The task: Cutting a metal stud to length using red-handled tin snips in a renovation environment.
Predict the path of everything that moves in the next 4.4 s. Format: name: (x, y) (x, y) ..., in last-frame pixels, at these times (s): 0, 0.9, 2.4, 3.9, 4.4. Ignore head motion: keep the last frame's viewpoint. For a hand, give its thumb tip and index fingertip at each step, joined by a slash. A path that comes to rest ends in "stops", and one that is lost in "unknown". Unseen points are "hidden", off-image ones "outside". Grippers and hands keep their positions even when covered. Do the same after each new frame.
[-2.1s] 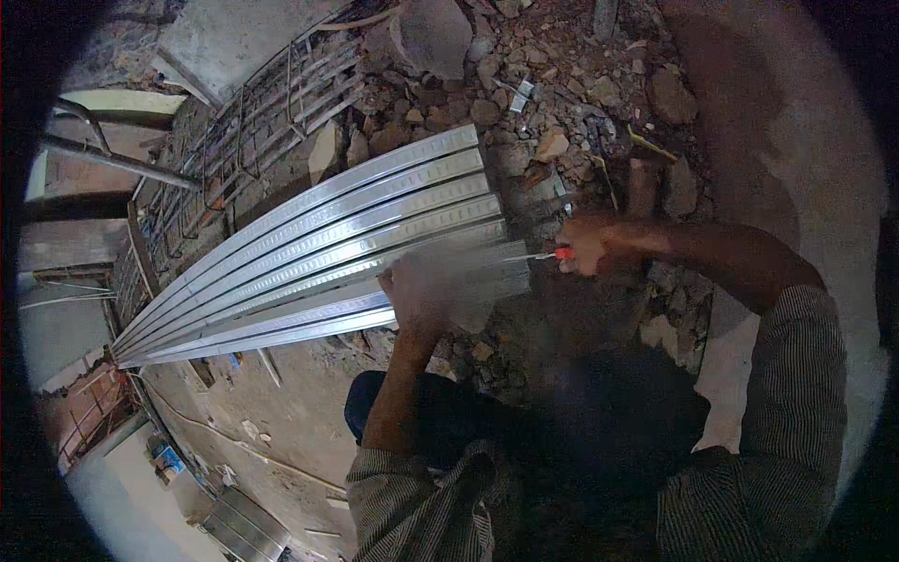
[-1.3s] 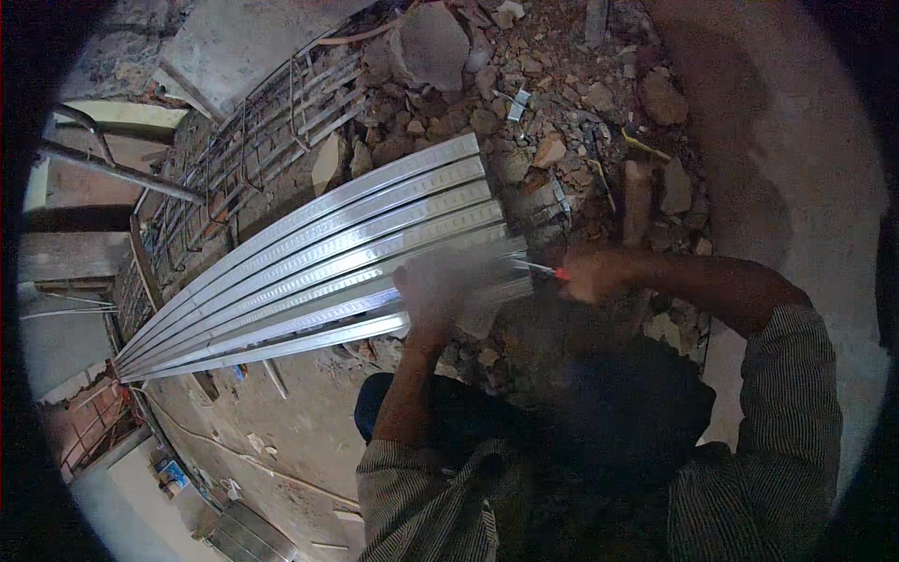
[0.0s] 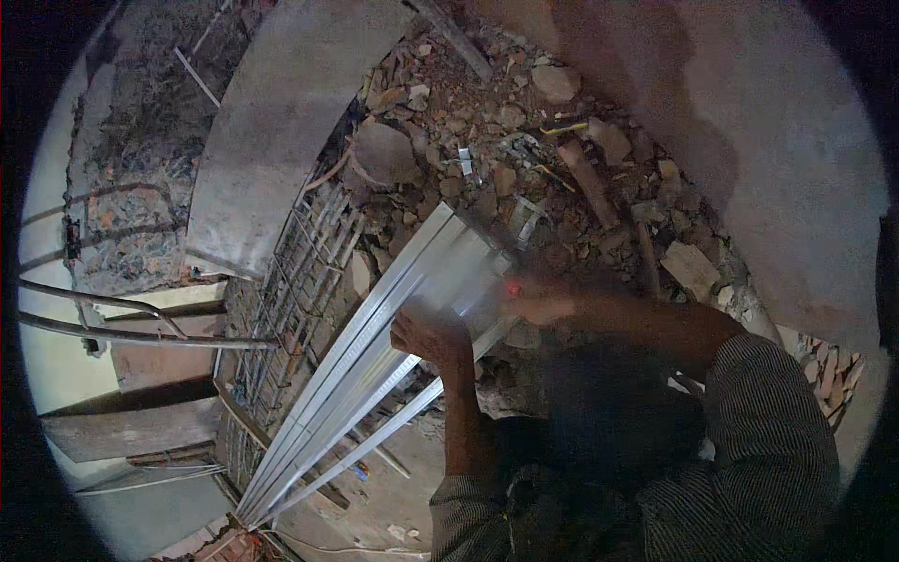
red-handled tin snips: (511, 287) (502, 280) (499, 269) stops
long silver metal stud: (377, 368) (368, 383) (349, 398) (341, 399) (343, 408)
left hand: (437, 311)/(423, 301) (433, 306)/(418, 283) (446, 328)/(433, 326) (438, 315)/(434, 301) (453, 315)/(435, 300)
right hand: (498, 308)/(507, 307) (507, 300)/(506, 291) (506, 285)/(510, 287) (508, 295)/(502, 275) (501, 307)/(512, 285)

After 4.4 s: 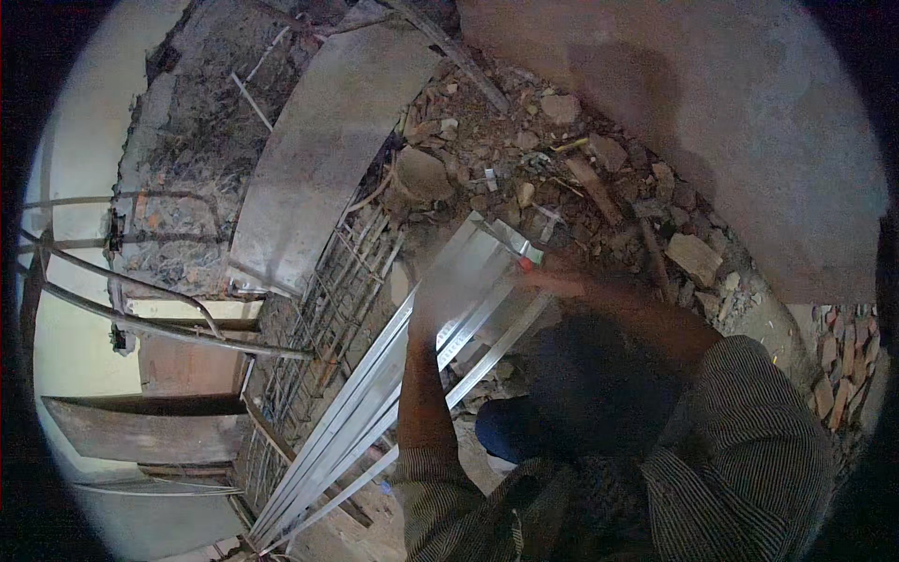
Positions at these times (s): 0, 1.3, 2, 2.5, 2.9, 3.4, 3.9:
long silver metal stud: (382, 382) (366, 388) (407, 340) (404, 339) (379, 366) (375, 370) (370, 374)
left hand: (485, 295)/(469, 286) (473, 295)/(466, 287) (463, 310)/(465, 297) (461, 309)/(463, 293) (460, 294)/(439, 274) (454, 290)/(438, 270) (451, 291)/(439, 272)
right hand: (526, 290)/(535, 276) (522, 274)/(522, 272) (522, 288)/(515, 279) (528, 276)/(511, 279) (518, 271)/(522, 272) (511, 282)/(503, 283) (512, 284)/(508, 285)

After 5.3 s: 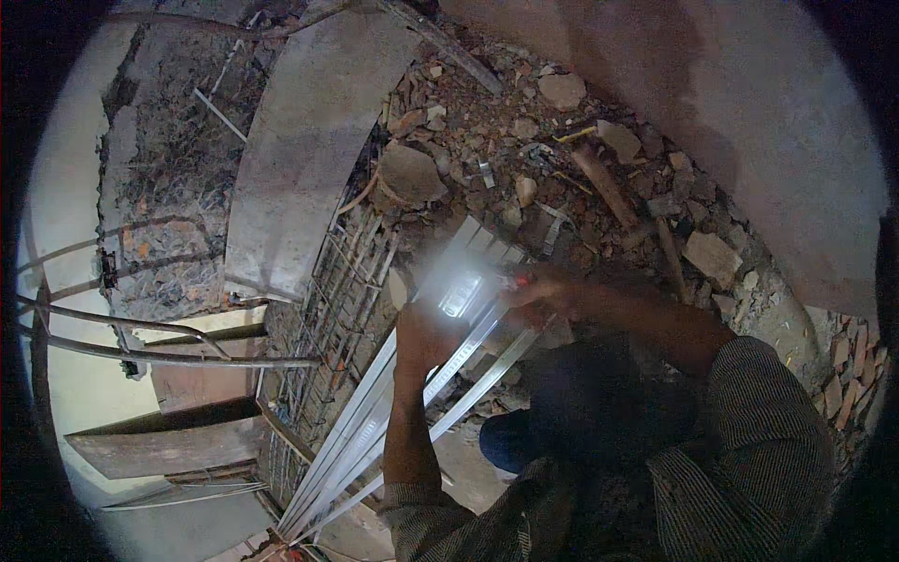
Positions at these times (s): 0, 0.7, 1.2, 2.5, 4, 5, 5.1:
red-handled tin snips: (517, 281) (512, 287) (522, 268) (511, 253) hidden (583, 204) (584, 221)
long silver metal stud: (374, 413) (386, 405) (383, 402) (402, 376) (405, 394) (448, 385) (455, 391)
left hand: (461, 321)/(445, 300) (476, 315)/(458, 300) (471, 308)/(448, 292) (458, 282)/(442, 264) (512, 279)/(495, 272) (502, 314)/(484, 303) (522, 320)/(504, 310)
right hand: (520, 299)/(522, 308) (524, 282)/(529, 300) (514, 282)/(518, 266) (512, 258)/(512, 252) (528, 215)/(526, 216) (583, 214)/(589, 205) (585, 239)/(592, 234)

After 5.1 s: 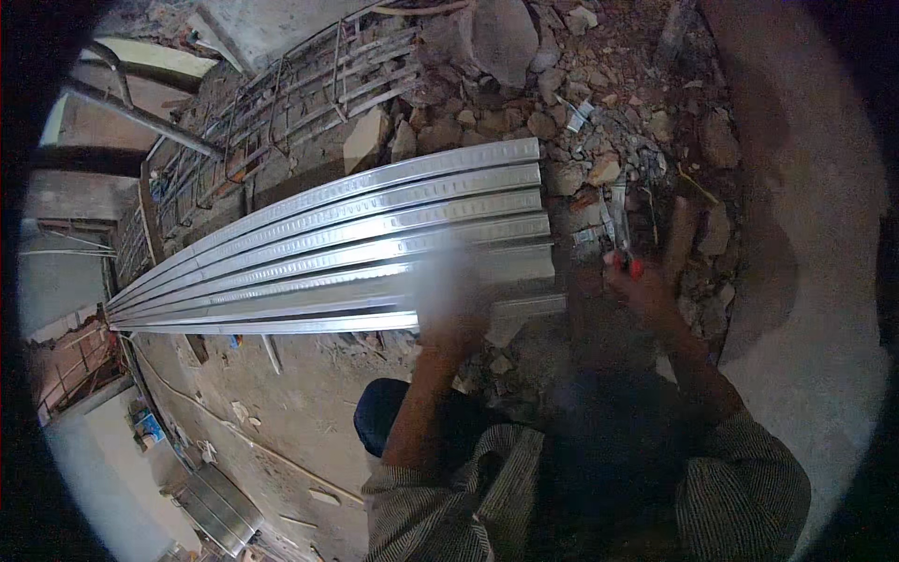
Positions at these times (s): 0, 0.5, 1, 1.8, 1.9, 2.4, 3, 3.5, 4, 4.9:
red-handled tin snips: (628, 257) (605, 301) (615, 298) (614, 288) (610, 286) (602, 275) (602, 290) (596, 277) (592, 284) (595, 307)
long silver metal stud: (344, 323) (346, 327) (351, 316) (343, 313) (334, 318) (300, 319) (344, 311) stops
left hand: (492, 298)/(481, 271) (512, 326)/(498, 301) (488, 314)/(481, 288) (471, 299)/(438, 293) (456, 292)/(415, 296) (414, 284)/(426, 288) (421, 286)/(429, 284) (417, 292)/(420, 287) (407, 303)/(417, 295) (410, 302)/(418, 297)
right hand: (616, 275)/(619, 272) (598, 322)/(609, 320) (621, 320)/(632, 312) (610, 298)/(613, 291) (605, 294)/(608, 286) (602, 284)/(601, 273) (609, 305)/(603, 286) (610, 291)/(608, 279) (602, 301)/(598, 284) (609, 325)/(622, 317)

